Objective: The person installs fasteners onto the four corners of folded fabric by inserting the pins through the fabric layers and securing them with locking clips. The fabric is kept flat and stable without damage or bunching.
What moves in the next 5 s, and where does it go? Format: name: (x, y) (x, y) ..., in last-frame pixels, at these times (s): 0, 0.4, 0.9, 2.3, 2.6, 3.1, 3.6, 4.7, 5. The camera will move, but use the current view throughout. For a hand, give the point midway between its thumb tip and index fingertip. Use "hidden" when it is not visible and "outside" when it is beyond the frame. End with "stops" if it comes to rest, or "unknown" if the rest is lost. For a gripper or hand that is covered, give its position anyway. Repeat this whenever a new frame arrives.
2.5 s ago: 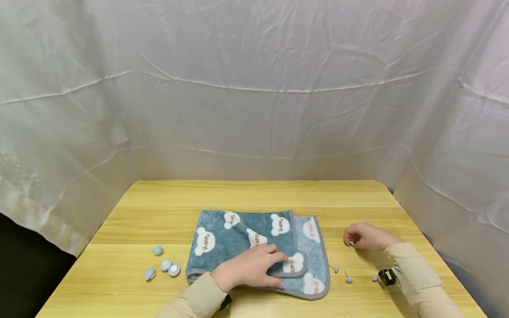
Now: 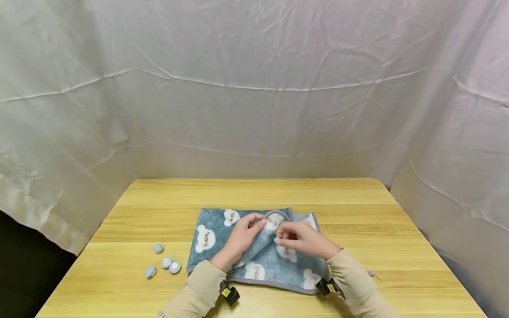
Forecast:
round pale blue locking clip: (158, 248) (158, 248) (158, 248) (158, 248) (158, 248) (159, 248) (160, 246) (200, 209) (220, 204)
left hand: (269, 220) (270, 221) (273, 222) (215, 236) (182, 239) (162, 248) (164, 247) (205, 208) (223, 202)

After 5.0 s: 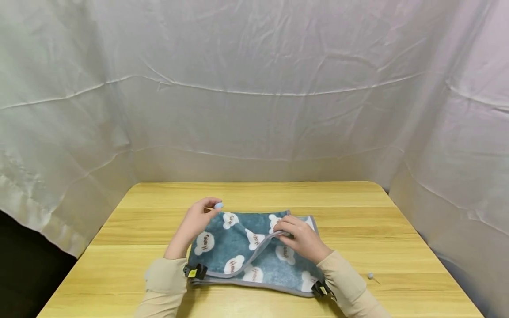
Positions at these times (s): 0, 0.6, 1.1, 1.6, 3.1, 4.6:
round pale blue locking clip: (219, 206) (256, 209) (269, 219) (271, 220) (272, 227) hidden
left hand: (222, 204) (259, 209) (271, 216) (273, 218) (274, 233) (229, 218)
right hand: (276, 235) (276, 235) (276, 235) (276, 234) (278, 233) (336, 263)

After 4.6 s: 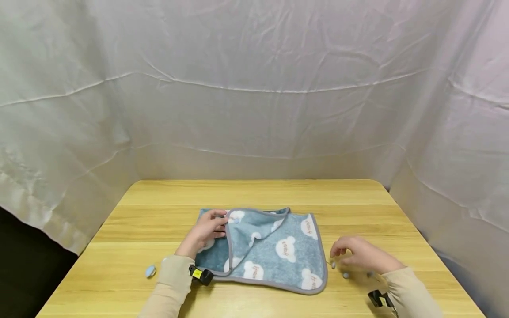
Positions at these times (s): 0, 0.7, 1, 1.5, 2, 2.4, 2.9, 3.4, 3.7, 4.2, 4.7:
small gray-headed pin: (332, 265) (332, 265) (334, 267) (334, 268) (334, 267) (334, 253) (320, 233) (296, 234) (292, 235) (291, 234) (290, 231)
left hand: (229, 215) (270, 237) (291, 270) (295, 288) (298, 275) (294, 255) (281, 223) (278, 217) (278, 218) (281, 221) (282, 223)
right hand: (336, 261) (333, 268) (334, 269) (334, 270) (335, 269) (333, 253) (319, 234) (297, 234) (293, 236) (291, 235) (292, 229)

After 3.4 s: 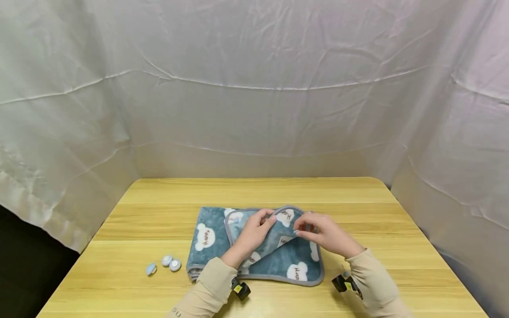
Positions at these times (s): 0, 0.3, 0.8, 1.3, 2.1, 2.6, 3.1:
left hand: (279, 215) (278, 216) (281, 220) (283, 221) (291, 229) (261, 229) (193, 236)

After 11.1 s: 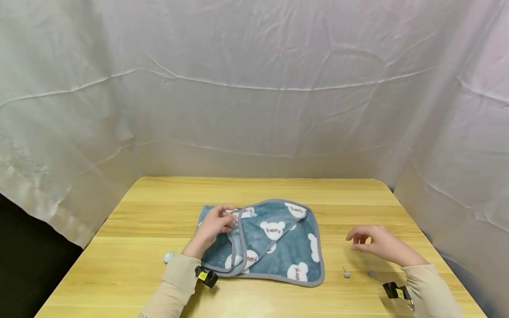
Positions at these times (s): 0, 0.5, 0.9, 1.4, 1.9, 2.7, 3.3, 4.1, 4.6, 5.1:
small gray-headed pin: (347, 274) (347, 274) (346, 272) hidden hidden (342, 266) (319, 235) (292, 227) stops
left hand: (237, 212) (262, 220) (294, 264) (302, 279) (301, 277) (304, 253) (285, 217) (282, 213) (283, 215) (285, 216)
right hand: (349, 244) (347, 261) (344, 274) (345, 275) (344, 276) (342, 267) (319, 235) (292, 225) (290, 225) (290, 216)

